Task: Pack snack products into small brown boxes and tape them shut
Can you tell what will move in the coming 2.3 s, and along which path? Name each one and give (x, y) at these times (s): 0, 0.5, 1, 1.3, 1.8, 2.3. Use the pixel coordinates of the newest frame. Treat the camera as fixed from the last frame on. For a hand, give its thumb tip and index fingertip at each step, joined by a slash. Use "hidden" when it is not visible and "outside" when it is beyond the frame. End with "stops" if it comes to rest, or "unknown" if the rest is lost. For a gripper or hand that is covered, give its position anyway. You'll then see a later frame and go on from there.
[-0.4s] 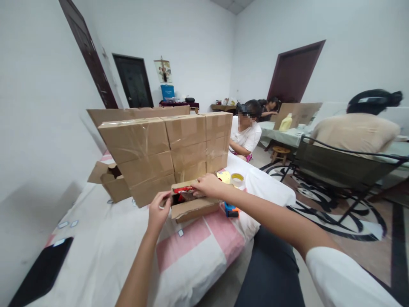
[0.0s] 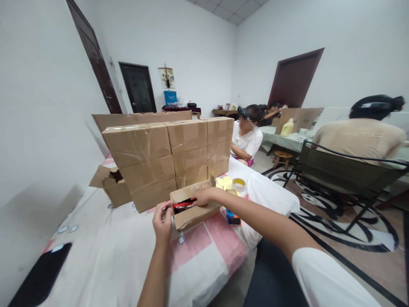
red snack bag: (184, 205) (194, 215) stops
small brown cardboard box: (194, 207) (191, 202) (193, 216) (192, 217) (191, 227) (188, 229)
left hand: (169, 207)/(171, 204) (171, 205)/(161, 201) (166, 224)/(166, 214) (172, 223)/(179, 218) (172, 217)/(179, 208) (169, 224)/(177, 212)
right hand: (194, 206)/(192, 204) (203, 190)/(205, 188) (211, 198)/(206, 185) (212, 191)/(210, 181) (213, 197)/(204, 198) (212, 202)/(209, 205)

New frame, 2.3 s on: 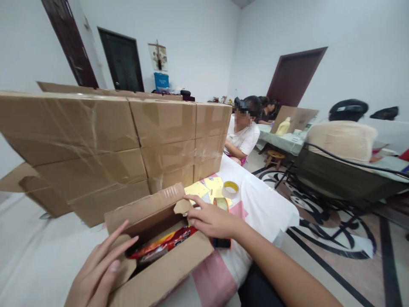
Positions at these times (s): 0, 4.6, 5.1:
small brown cardboard box: (158, 252) (164, 240) (164, 240)
orange and blue tape dispenser: (222, 223) (225, 227) (231, 226)
right hand: (193, 224)/(188, 227) (210, 211)/(220, 186) (219, 218)/(224, 216)

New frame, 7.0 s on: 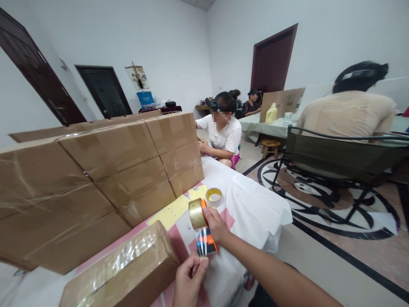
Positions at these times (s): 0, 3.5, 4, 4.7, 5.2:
orange and blue tape dispenser: (203, 226) (211, 227) (215, 228) (221, 229) (218, 225)
strip of clear tape: hidden hidden hidden (205, 259) (190, 255)
right hand: (205, 206)/(202, 215) (217, 204)/(214, 213) unknown

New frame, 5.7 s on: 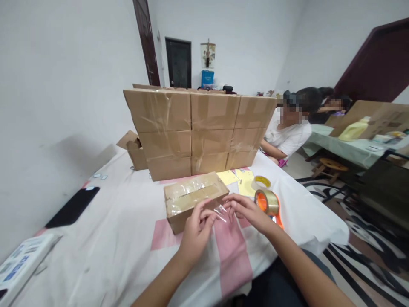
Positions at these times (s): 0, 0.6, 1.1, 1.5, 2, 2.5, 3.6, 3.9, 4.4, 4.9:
strip of clear tape: (220, 212) (220, 209) (221, 215) (222, 211) (223, 210) (220, 210) (201, 204) (175, 203) (168, 197) (182, 192)
left hand: (215, 214)/(212, 201) (215, 215)/(215, 202) (218, 214)/(217, 204) (216, 214)/(216, 204) (215, 215)/(217, 206) (213, 212)/(213, 204) (183, 211)/(184, 207) (175, 212)/(174, 207) (174, 213)/(168, 213) (174, 213)/(172, 208)
right hand: (230, 203)/(223, 201) (226, 200)/(223, 202) (224, 211)/(226, 215) (228, 205)/(229, 212) (229, 202)/(231, 209) (224, 210)/(221, 212) (228, 205)/(227, 210) (180, 195)/(182, 199) (171, 187)/(172, 190) (195, 178)/(198, 183)

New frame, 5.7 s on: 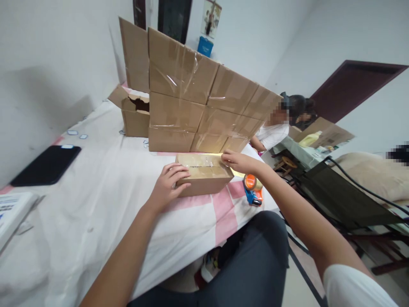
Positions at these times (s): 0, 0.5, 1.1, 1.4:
right hand: (224, 163)/(227, 166) (237, 163)/(241, 165) (235, 173)/(236, 172) (230, 171)/(231, 167)

